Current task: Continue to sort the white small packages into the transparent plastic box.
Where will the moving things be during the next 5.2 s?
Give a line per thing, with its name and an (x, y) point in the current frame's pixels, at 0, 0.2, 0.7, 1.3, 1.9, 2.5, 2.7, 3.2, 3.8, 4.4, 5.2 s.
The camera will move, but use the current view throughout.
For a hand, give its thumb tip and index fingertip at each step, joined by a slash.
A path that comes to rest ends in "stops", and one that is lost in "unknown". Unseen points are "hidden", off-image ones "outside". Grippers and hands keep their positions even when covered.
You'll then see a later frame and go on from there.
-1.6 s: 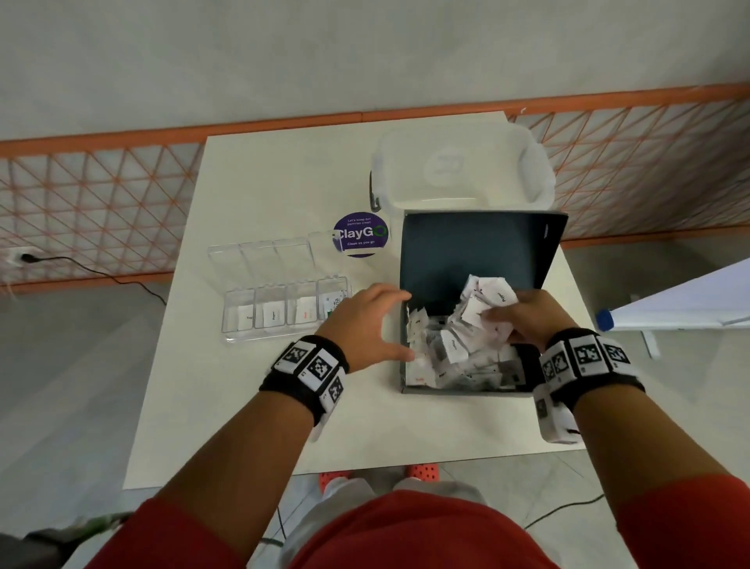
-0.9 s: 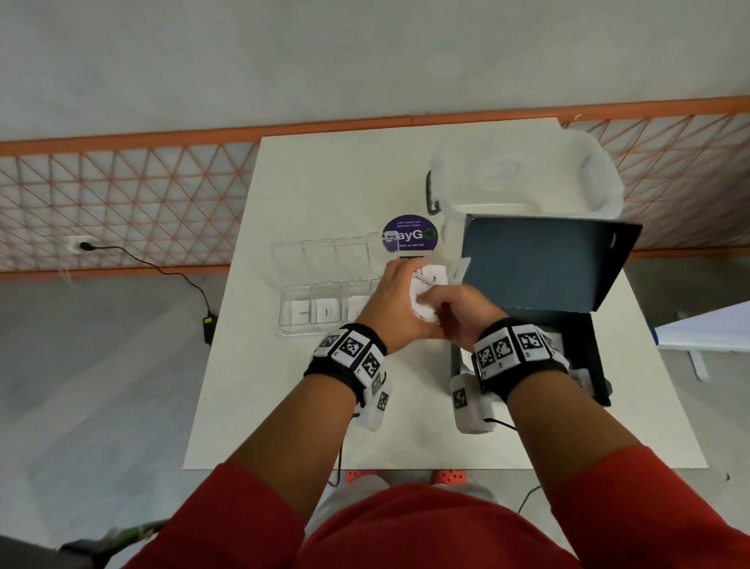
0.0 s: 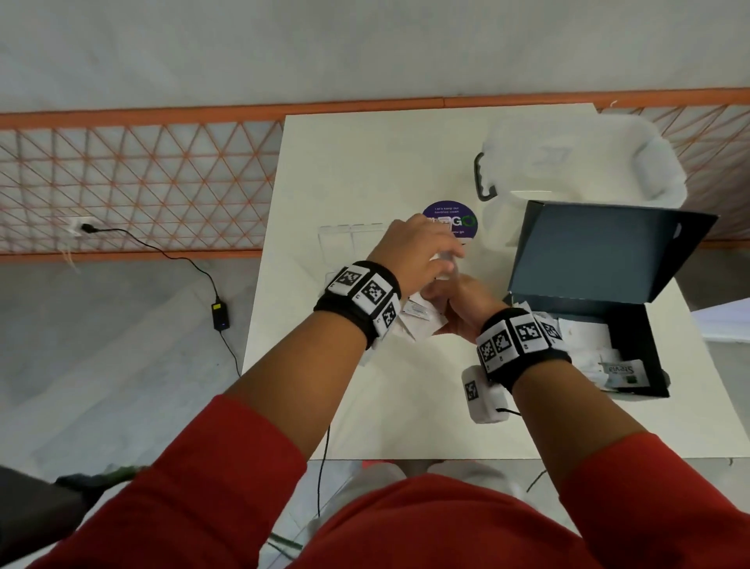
bunch of small white packets: (422, 312) (431, 288) (450, 283) (458, 287) (437, 284) (443, 273) (444, 271) (449, 259) (454, 271) (443, 276) (488, 280)
small white packet: hidden (441, 232) (368, 255) hidden hidden hidden hidden hidden hidden hidden hidden
small white packet with dark print: hidden hidden hidden hidden hidden (431, 255) (425, 254) (399, 248) (375, 300) hidden hidden
left hand: (452, 260)/(462, 249) (433, 229)/(430, 228) (361, 243)/(366, 238) (371, 287)/(380, 286) (438, 270)/(425, 252) (427, 261)/(429, 248) (414, 253)/(420, 237) (382, 238)/(387, 230) (372, 284)/(379, 286) (428, 279)/(419, 262) (435, 265)/(437, 260)
right hand: (423, 294)/(415, 282) (440, 288)/(427, 272) (454, 279)/(441, 260) (464, 281)/(454, 265) (432, 281)/(422, 264) (429, 270)/(428, 257) (425, 276)/(428, 257) (429, 273)/(433, 255) (444, 274)/(446, 255) (426, 285)/(427, 265) (476, 281)/(477, 263)

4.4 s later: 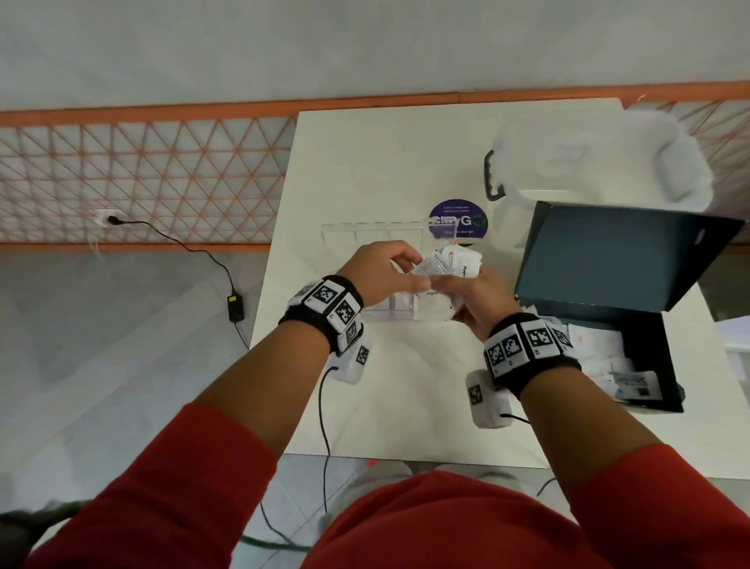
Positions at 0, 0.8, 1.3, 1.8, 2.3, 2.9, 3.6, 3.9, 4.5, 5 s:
bunch of small white packets: (445, 277) (492, 283) (490, 280) (475, 280) (455, 283) (458, 283) (478, 290) (494, 293) (489, 302) (468, 290)
small white packet with dark print: hidden (446, 263) (458, 261) (406, 261) (379, 272) (383, 295) hidden hidden hidden hidden
white Stevia packet with green logo: hidden hidden (471, 273) (457, 278) (441, 282) (442, 283) (452, 289) (441, 265) (438, 297) hidden
white square sugar packet: hidden (479, 299) (478, 301) (462, 306) (443, 309) (445, 311) (465, 317) (484, 314) (481, 325) (459, 313)
small white packet with dark print: hidden (517, 268) (519, 258) (499, 263) (479, 266) (480, 267) (499, 271) (519, 276) (510, 282) (489, 270)
left hand: (429, 280)/(421, 263) (437, 266)/(439, 260) (464, 270)/(463, 245) (397, 245)/(416, 236) (366, 267)/(371, 263) (371, 294)/(372, 296) (451, 265)/(454, 258) (436, 246)/(439, 239) (439, 284)/(442, 278) (472, 310)/(451, 278)
right hand: (427, 286)/(430, 265) (479, 284)/(482, 264) (486, 254)/(477, 251) (460, 271)/(467, 260) (440, 276)/(447, 264) (442, 277)/(450, 263) (461, 282)/(464, 270) (481, 287)/(486, 275) (478, 295)/(482, 282) (455, 286)/(455, 274)

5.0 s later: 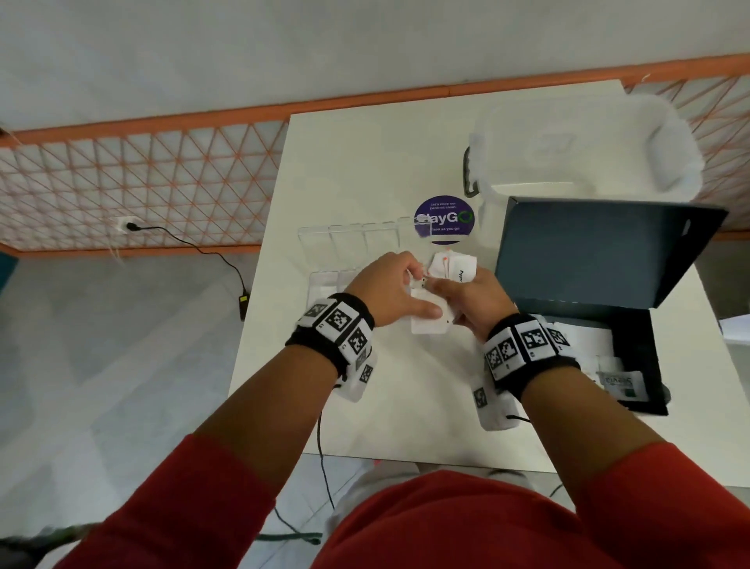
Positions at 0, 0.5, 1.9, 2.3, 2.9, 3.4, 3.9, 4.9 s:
bunch of small white packets: (441, 290) (422, 292) (408, 297) (401, 305) (424, 293) (436, 292) (451, 294) (447, 297)
white square sugar packet: (430, 313) (359, 293) hidden hidden hidden hidden hidden hidden
small white packet with dark print: (462, 269) (445, 270) (432, 277) (420, 276) (432, 245) (414, 247) (399, 261) (357, 297)
small white packet with red print: hidden hidden hidden hidden (441, 269) (450, 269) (467, 272) (462, 274)
left hand: (440, 311)/(421, 278) (351, 293)/(359, 274) (325, 288)/(331, 291) (424, 271)/(420, 256) (411, 243)/(432, 232) (405, 251)/(409, 241) (390, 260)/(400, 248) (348, 282)/(357, 280)
right hand: (427, 286)/(429, 274) (412, 288)/(414, 273) (398, 293)/(402, 281) (391, 294)/(393, 287) (415, 287)/(419, 271) (425, 287)/(428, 271) (440, 288)/(447, 272) (437, 289)/(442, 273)

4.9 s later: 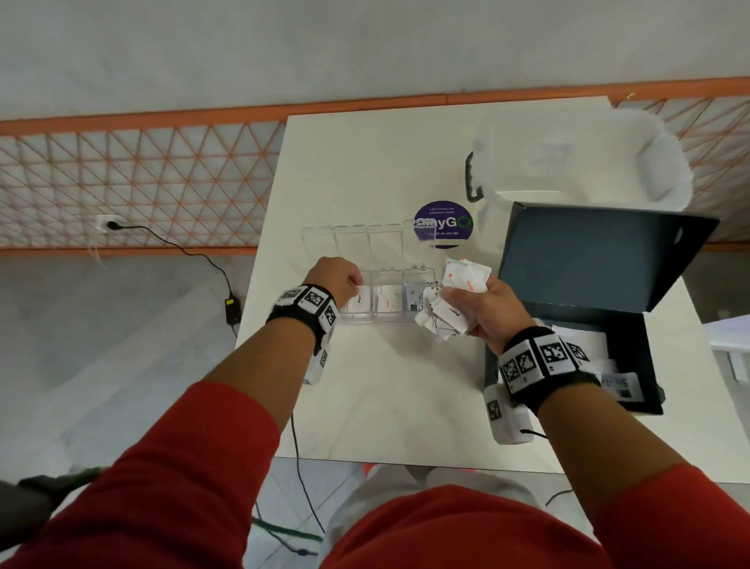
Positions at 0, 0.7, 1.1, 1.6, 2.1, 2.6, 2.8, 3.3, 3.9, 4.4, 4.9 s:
bunch of small white packets: (451, 299) (411, 308) (407, 304) (426, 294) (439, 294) (428, 294) (414, 302) (429, 288) stops
small white packet with red print: (466, 277) (429, 283) (413, 272) (374, 270) (390, 296) hidden hidden hidden hidden hidden hidden
small white packet with red print: hidden hidden hidden (434, 271) (448, 270) (434, 270) (416, 266) (391, 255) (390, 297) hidden hidden
left hand: (350, 283)/(359, 283) (430, 282)/(427, 261) (405, 262)/(405, 257) (371, 252)/(385, 258) (381, 276)/(387, 280) (403, 258)/(403, 252) (422, 270)/(420, 251) (385, 253)/(393, 236) (387, 285)/(392, 282) (398, 302)/(380, 312) (408, 252)/(405, 260)
right hand: (442, 292)/(446, 276) (402, 299)/(406, 286) (399, 296)/(400, 285) (418, 287)/(418, 275) (433, 285)/(433, 275) (419, 286)/(420, 276) (406, 290)/(406, 280) (423, 266)/(421, 261) (432, 274)/(429, 272) stops

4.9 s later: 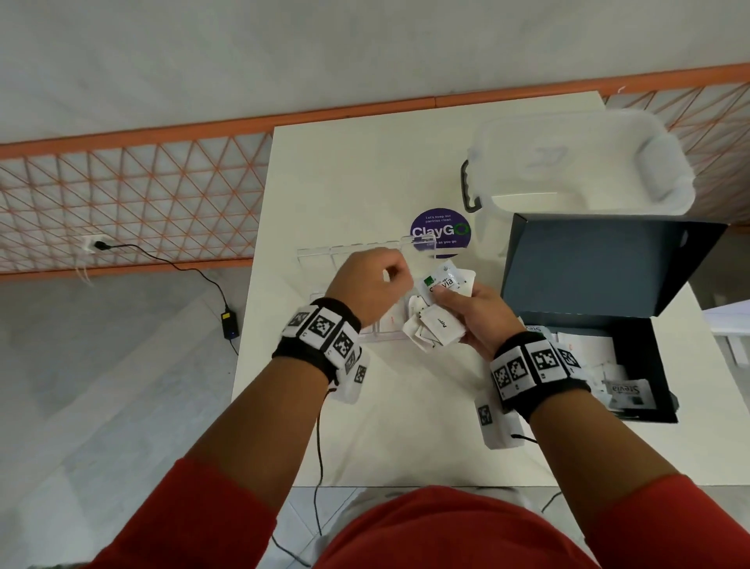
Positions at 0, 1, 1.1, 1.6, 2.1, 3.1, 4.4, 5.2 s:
bunch of small white packets: (437, 310) (427, 317) (431, 316) (428, 318) (483, 314) (425, 328) (413, 327) (408, 326)
white Stevia packet with green logo: (442, 280) (422, 285) (406, 279) (323, 303) (424, 306) hidden hidden hidden
white square sugar packet: hidden (445, 287) (445, 287) (440, 289) (503, 287) (425, 291) (331, 315) hidden
left hand: (409, 273)/(406, 282) (430, 276)/(434, 261) (409, 263)/(413, 255) (315, 289)/(316, 284) (415, 295)/(417, 290) (424, 288)/(414, 277) (321, 314)/(333, 299) (404, 304)/(397, 291)
right hand: (433, 287)/(430, 284) (419, 294)/(417, 292) (422, 292)/(418, 290) (417, 295)/(413, 294) (479, 290)/(475, 290) (413, 309)/(411, 304) (403, 307)/(399, 304) (394, 305)/(395, 306)

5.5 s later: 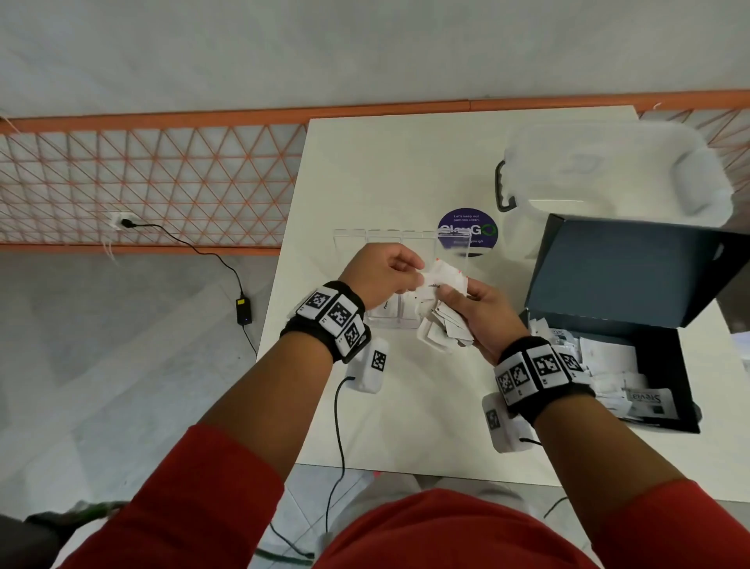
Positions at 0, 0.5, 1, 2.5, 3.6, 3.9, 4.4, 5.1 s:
bunch of small white packets: (444, 309) (440, 313) (449, 310) (454, 309) (466, 315) (467, 320) (479, 325) (474, 326)
small white packet with dark print: (429, 279) (423, 294) (431, 294) (390, 303) hidden hidden hidden hidden
small white packet with red print: hidden hidden (463, 285) (465, 284) (438, 289) (436, 288) (416, 300) hidden
left hand: (420, 279)/(422, 268) (408, 290)/(432, 281) (413, 292)/(444, 279) (376, 299)/(381, 298) (429, 287)/(439, 271) (423, 284)/(446, 275) (405, 295)/(408, 288) (425, 294)/(417, 304)
right hand: (439, 287)/(431, 286) (431, 293)/(428, 299) (445, 285)/(434, 298) (447, 285)/(442, 294) (450, 297)/(449, 298) (452, 301)/(451, 306) (464, 304)/(466, 310) (459, 305)/(461, 310)

